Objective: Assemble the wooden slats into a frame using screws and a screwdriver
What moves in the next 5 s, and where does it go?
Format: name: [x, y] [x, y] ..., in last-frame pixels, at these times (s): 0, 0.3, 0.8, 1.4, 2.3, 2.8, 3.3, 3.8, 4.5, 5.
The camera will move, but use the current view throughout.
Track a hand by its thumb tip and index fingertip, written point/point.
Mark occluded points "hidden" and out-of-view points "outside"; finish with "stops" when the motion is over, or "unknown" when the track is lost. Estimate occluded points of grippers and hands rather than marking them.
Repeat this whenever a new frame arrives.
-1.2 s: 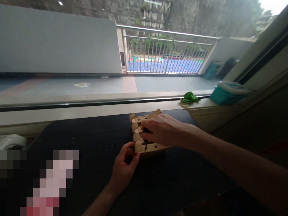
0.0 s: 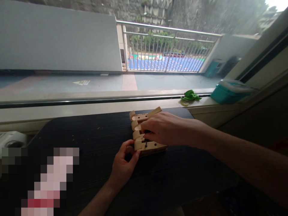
small metal screwdriver: [146, 142] [146, 143] [146, 144] [147, 144] [147, 143] [148, 138] [153, 142] [146, 145] stops
right hand: [146, 134]/[149, 134] [144, 131]/[147, 129] [147, 136]/[148, 137] [151, 137]/[149, 139] [152, 137]/[150, 137] [153, 134]/[156, 136] [157, 136]/[159, 137] [148, 137]/[149, 138] [146, 140]/[144, 139] [144, 136]/[147, 135]

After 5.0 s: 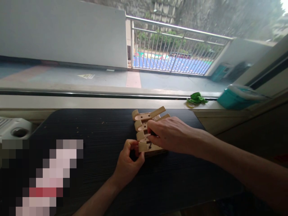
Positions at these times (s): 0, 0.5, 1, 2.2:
right hand: [151, 134]/[154, 133] [155, 139]/[159, 143] [156, 137]/[155, 139] [153, 135]/[155, 138]

